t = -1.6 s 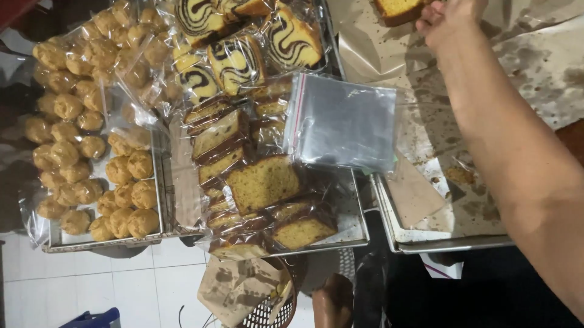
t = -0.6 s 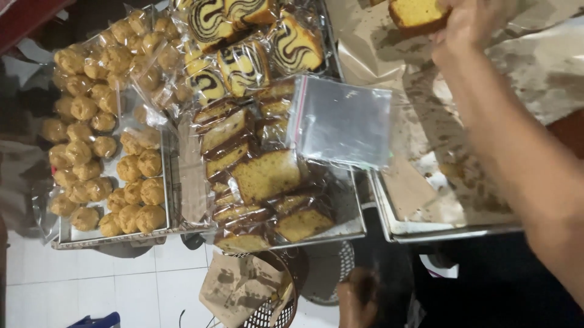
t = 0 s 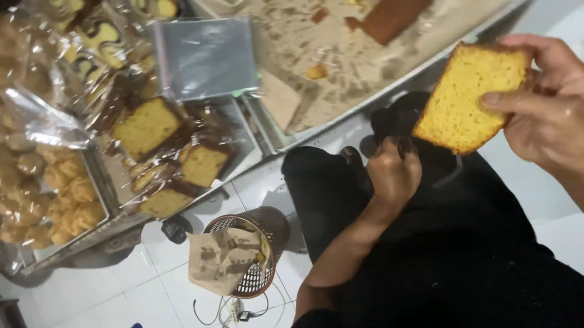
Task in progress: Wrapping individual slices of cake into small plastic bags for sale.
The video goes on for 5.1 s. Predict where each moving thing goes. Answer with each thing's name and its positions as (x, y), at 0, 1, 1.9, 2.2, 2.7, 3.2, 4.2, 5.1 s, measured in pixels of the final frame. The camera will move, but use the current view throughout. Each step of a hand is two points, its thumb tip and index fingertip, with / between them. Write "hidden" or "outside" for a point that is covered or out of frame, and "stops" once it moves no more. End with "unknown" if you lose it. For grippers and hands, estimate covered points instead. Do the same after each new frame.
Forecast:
yellow cake slice: (471, 97) (491, 175) (470, 184) (469, 188) (466, 190) (463, 196) (463, 199) (458, 202)
small clear plastic bag: (431, 164) (436, 164) (405, 170) (408, 171) (410, 170) (411, 172) (413, 173) (407, 175)
left hand: (405, 148)/(403, 144) (445, 169)/(438, 178) (448, 177)/(442, 168) (446, 170)/(444, 170) (450, 175)/(446, 167) (450, 176)/(443, 170) (450, 176)/(443, 171) (445, 179)/(430, 172)
right hand: (492, 95)/(501, 41) (496, 186)/(513, 143) (474, 192)/(476, 158) (477, 195)/(472, 163) (472, 195)/(467, 158) (467, 196)/(460, 166) (468, 195)/(449, 168) (459, 195)/(447, 172)

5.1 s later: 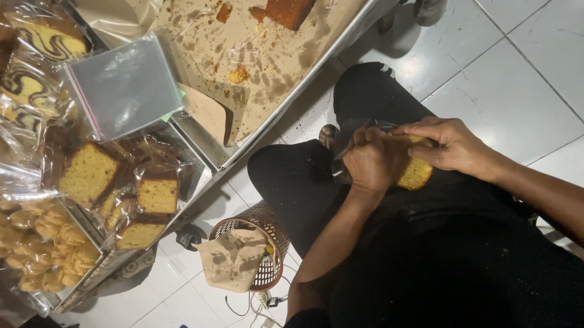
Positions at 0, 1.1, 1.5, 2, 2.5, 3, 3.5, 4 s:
yellow cake slice: (413, 162) (413, 141) (410, 135) (403, 149) (403, 162) (419, 223) (422, 311) outside
small clear plastic bag: (358, 146) (379, 125) (384, 141) (402, 172) (404, 193) (415, 256) outside outside
left hand: (397, 140)/(378, 138) (407, 179)/(401, 133) (400, 168)/(389, 146) (372, 172)/(365, 149) (354, 179)/(342, 137) (350, 292)/(344, 263) outside outside
right hand: (413, 155)/(396, 133) (430, 122)/(417, 116) (440, 117)/(418, 111) (438, 151)/(424, 115) (463, 173)/(447, 148) (483, 199)/(485, 206) (495, 243)/(490, 249) (516, 255)/(520, 276)

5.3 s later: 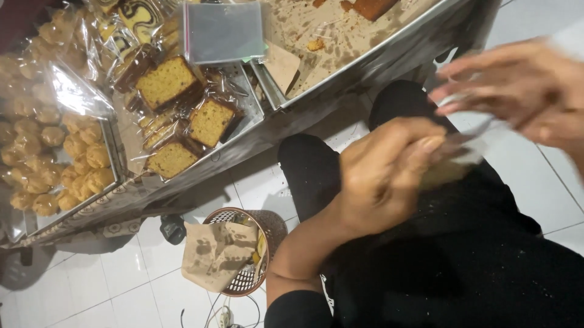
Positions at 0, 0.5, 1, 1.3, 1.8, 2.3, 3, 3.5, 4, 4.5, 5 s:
yellow cake slice: (443, 164) (427, 148) (423, 138) (442, 157) (437, 159) (445, 163) (447, 158) (445, 162) (446, 163) (450, 151) (443, 141)
small clear plastic bag: (456, 155) (423, 127) (414, 121) (436, 140) (435, 146) (442, 154) (450, 145) (440, 156) (442, 159) (451, 139) (445, 125)
left hand: (432, 143)/(437, 130) (397, 97)/(384, 75) (416, 149)/(412, 106) (427, 149)/(433, 121) (407, 130)/(414, 124) (420, 132)/(422, 123) (423, 143)/(429, 140) (429, 147)/(423, 158) (433, 147)/(422, 160) (426, 150)/(415, 162) (419, 138)/(417, 142)
right hand: (520, 136)/(481, 90) (444, 127)/(430, 111) (442, 154)/(428, 129) (464, 128)/(456, 118) (465, 124)/(463, 106) (433, 133)/(426, 126) (478, 94)/(477, 97) (445, 139)/(451, 145) (449, 144)/(458, 148) (498, 92)/(508, 89) (523, 126)/(522, 120)

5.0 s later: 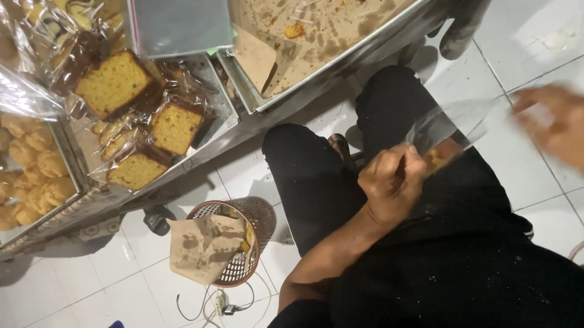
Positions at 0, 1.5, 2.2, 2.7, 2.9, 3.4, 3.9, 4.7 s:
yellow cake slice: (441, 156) (432, 140) (433, 131) (430, 105) (426, 113) (425, 119) stops
small clear plastic bag: (444, 137) (431, 126) (433, 116) (430, 103) (426, 113) (425, 124) stops
thin adhesive backing strip: hidden hidden (501, 139) (496, 127) (487, 141) (481, 162) (478, 154) (472, 153)
left hand: (414, 151)/(412, 156) (383, 110)/(398, 109) (396, 112)/(395, 105) (390, 109)/(393, 104) (389, 124)/(392, 119) (394, 147)/(398, 144) (385, 134)/(386, 140) (402, 139)/(400, 138)
right hand: (523, 117)/(524, 111) (474, 118)/(465, 111) (476, 110)/(470, 107) (477, 100)/(475, 93) (483, 119)/(475, 114) (471, 141)/(459, 138) (472, 130)/(465, 139) (467, 134)/(462, 146)

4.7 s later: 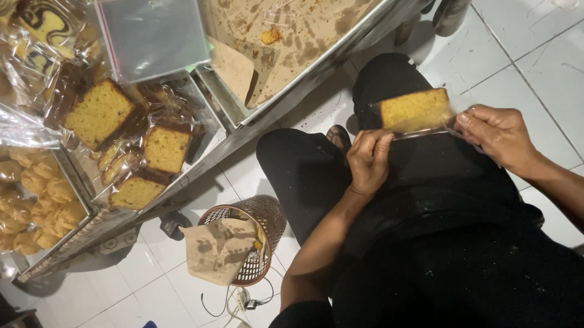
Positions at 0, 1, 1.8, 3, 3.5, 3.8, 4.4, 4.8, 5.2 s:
yellow cake slice: (415, 111) (416, 117) (416, 117) (102, 122) (87, 111) (73, 116) stops
small clear plastic bag: (415, 115) (416, 118) (413, 119) (102, 125) (87, 111) (73, 116) stops
stack of clear plastic bags: (154, 36) (154, 36) (154, 36) (154, 36) (154, 36) (154, 36) (175, 43) outside (222, 17)
left hand: (392, 136)/(390, 135) (380, 119)/(379, 139) (371, 125)/(368, 126) (114, 154)/(91, 139) (72, 120)/(60, 120) (128, 55)/(100, 61) (118, 51)/(114, 44) (122, 9)/(126, 10) (191, 48)/(191, 26)
right hand: (463, 121)/(459, 134) (452, 115)/(462, 137) (440, 109)/(435, 102) unknown

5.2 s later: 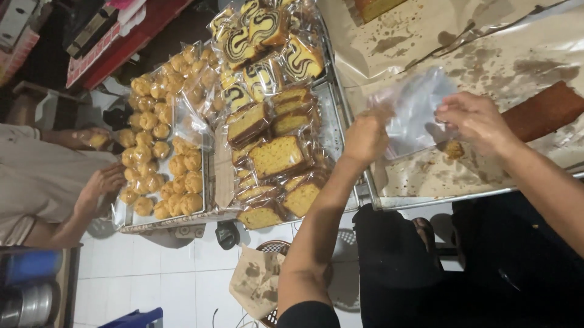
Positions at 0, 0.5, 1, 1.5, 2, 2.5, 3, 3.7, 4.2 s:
stack of clear plastic bags: (412, 111) (418, 111) (401, 117) (402, 114) (409, 109) stops
small clear plastic bag: hidden hidden hidden (319, 137) (420, 137) (417, 116) (409, 98) (409, 89) (409, 97)
yellow cake slice: hidden hidden hidden hidden hidden (387, 1) (387, 1) (372, 11) (367, 11)
left hand: (382, 127)/(393, 112) (380, 133)/(384, 122) (365, 130)/(376, 126) (290, 124)/(292, 123) (380, 132)/(371, 101) (404, 117)/(410, 114) (408, 110)/(411, 109) (403, 107)/(405, 114) (404, 113)/(404, 109)
right hand: (439, 116)/(438, 104) (439, 125)/(436, 113) (438, 130)/(433, 116) (439, 138)/(435, 112) (441, 118)/(433, 112) (516, 41)/(516, 51) (510, 17)/(508, 11) (393, 24)/(381, 5) (397, 20)/(380, 11)

